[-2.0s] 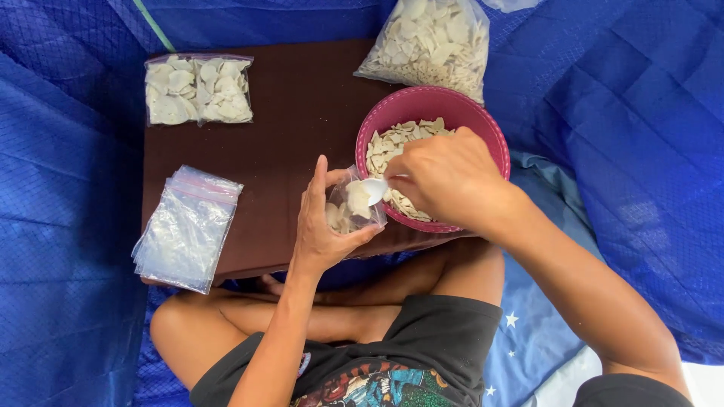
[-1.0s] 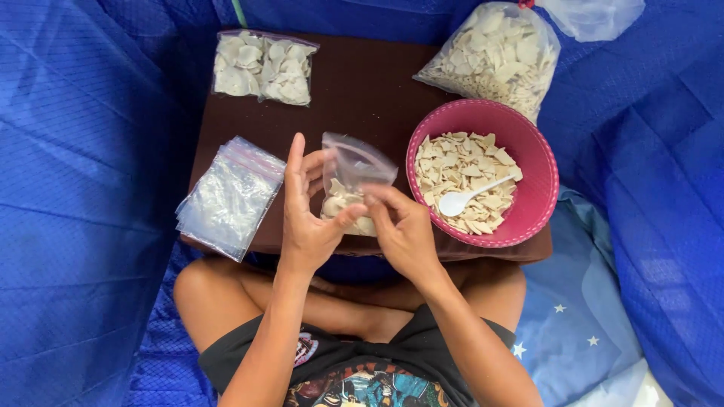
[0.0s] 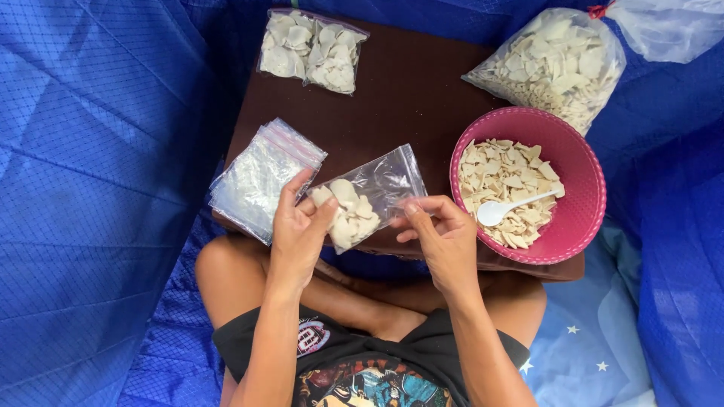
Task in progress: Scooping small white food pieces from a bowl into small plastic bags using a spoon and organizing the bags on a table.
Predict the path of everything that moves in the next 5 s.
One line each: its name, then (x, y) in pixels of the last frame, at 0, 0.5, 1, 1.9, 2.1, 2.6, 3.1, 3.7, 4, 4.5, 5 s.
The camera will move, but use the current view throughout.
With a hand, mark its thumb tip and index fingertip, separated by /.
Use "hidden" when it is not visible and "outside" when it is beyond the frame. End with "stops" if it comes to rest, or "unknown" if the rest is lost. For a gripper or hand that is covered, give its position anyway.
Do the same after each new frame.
white plastic spoon: (515, 205) (515, 205) (515, 205) (576, 217) (523, 233) (579, 167) (546, 193) (530, 194) (528, 195) (495, 189) (480, 191)
small clear zip bag, partly filled: (368, 199) (358, 206) (386, 207) (421, 179) (423, 181) (425, 184) (425, 185) (425, 178) (421, 177) (428, 194) (429, 207)
left hand: (335, 202)/(311, 171) (330, 185)/(315, 162) (394, 251)/(397, 167) (440, 180)/(430, 141) (444, 188)/(437, 145) (444, 191)/(438, 149) (444, 191)/(439, 149) (439, 181)/(430, 138) (438, 181)/(427, 136) (452, 222)/(436, 147) (436, 247)/(431, 150)
right hand: (408, 205)/(405, 204) (397, 227)/(397, 233) (398, 235)/(396, 235) (609, 212)/(612, 229) (533, 228)/(531, 234) (614, 168)/(603, 177) (587, 195)/(574, 200) (567, 196)/(551, 201) (559, 200)/(542, 199) (535, 192)/(516, 192) (515, 192)/(513, 199)

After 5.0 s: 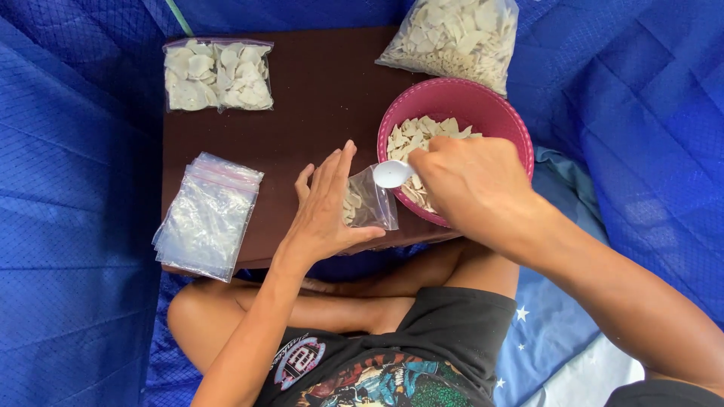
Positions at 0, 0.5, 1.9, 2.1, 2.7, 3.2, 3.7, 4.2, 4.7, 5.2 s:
white plastic spoon: (403, 172) (470, 173) (381, 193) (393, 165) (481, 155) (456, 148) stops
small clear zip bag, partly filled: (364, 200) (366, 195) (353, 196) (352, 188) (345, 166) (335, 166) (317, 188) (349, 190) (346, 186) (342, 199)
left hand: (384, 236)/(348, 144) (386, 224)/(369, 147) (346, 168)/(354, 170) (334, 159)/(344, 161) (308, 143)/(320, 145) (242, 177)/(255, 146) (300, 214)/(299, 196) (330, 202)/(320, 187) (335, 197)/(323, 188) (325, 201)/(319, 197)
right hand: (432, 165)/(435, 170) (496, 170)/(496, 177) (406, 183)/(413, 189) (420, 155)/(426, 162) (505, 156)/(506, 159) (353, 179)/(344, 165) (363, 191)/(375, 142) (399, 193)/(400, 190) (396, 197)/(399, 199) (392, 201)/(391, 211)

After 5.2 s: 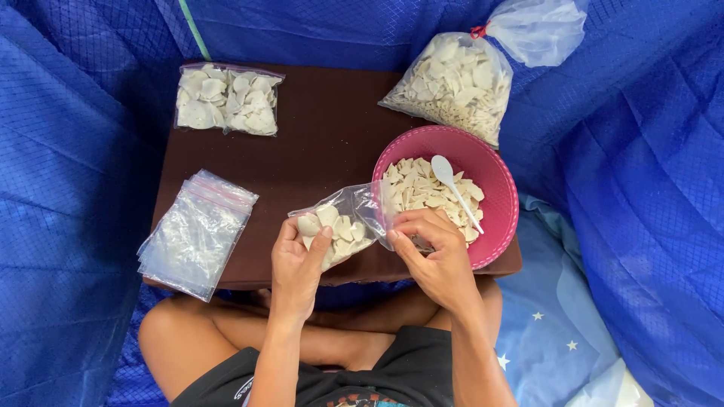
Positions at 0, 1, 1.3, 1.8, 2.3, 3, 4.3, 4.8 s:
white plastic spoon: (454, 189) (454, 189) (454, 189) (454, 179) (465, 175) (489, 197) (379, 226) (432, 211)
small clear zip bag, partly filled: (342, 225) (323, 243) (311, 237) (345, 225) (340, 222) (345, 227) stops
left hand: (326, 225)/(319, 221) (288, 233)/(264, 188) (248, 228)/(238, 193) (363, 261)/(350, 182) (366, 254)/(344, 174) (367, 262)/(345, 181) (371, 268)/(345, 180) (369, 261)/(342, 179)
right hand: (390, 231)/(388, 241) (363, 274)/(366, 275) (337, 260)/(335, 263) (465, 195)/(464, 180) (492, 187)/(492, 186) (528, 194)/(521, 209) (415, 224)/(421, 234) (470, 209)/(477, 220)

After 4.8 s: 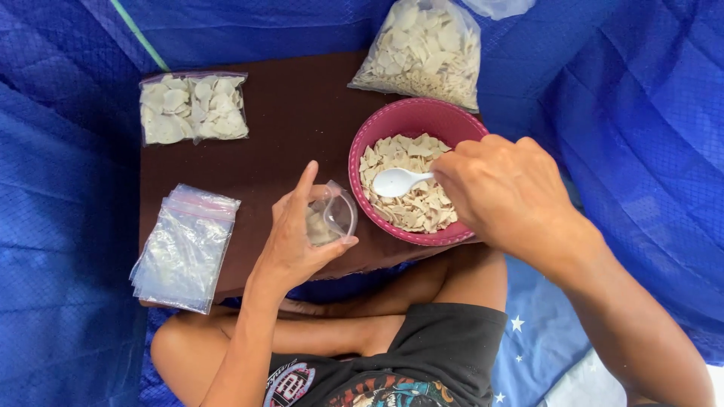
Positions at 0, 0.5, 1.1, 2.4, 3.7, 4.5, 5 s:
white plastic spoon: (408, 180) (461, 168) (434, 157) (405, 195) (410, 157) stops
small clear zip bag, partly filled: (327, 216) (328, 213) (328, 213) (331, 220) (276, 219) (254, 227) (252, 230)
left hand: (357, 243)/(312, 163) (358, 243)/(310, 160) (355, 241)/(315, 166) (356, 244)/(315, 171) (241, 212)/(265, 179) (234, 230)/(234, 242) (238, 229)/(215, 207)
right hand: (446, 171)/(455, 180) (496, 156)/(500, 167) (459, 150)/(466, 162) (434, 184)/(435, 190) (398, 203)/(387, 161) (293, 234)/(297, 202) (288, 234)/(294, 244)

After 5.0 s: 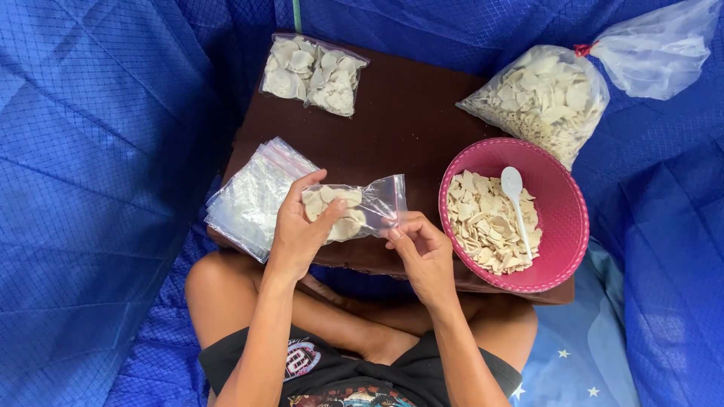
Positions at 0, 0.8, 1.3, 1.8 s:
small clear zip bag, partly filled: (354, 210) (364, 218) (359, 218) (366, 226)
left hand: (345, 205)/(325, 175) (314, 192)/(309, 175) (343, 217)/(306, 180) (360, 244)/(358, 221)
right hand: (387, 228)/(388, 239) (403, 217)/(401, 229) (404, 210)/(408, 218) (401, 214)/(402, 214)

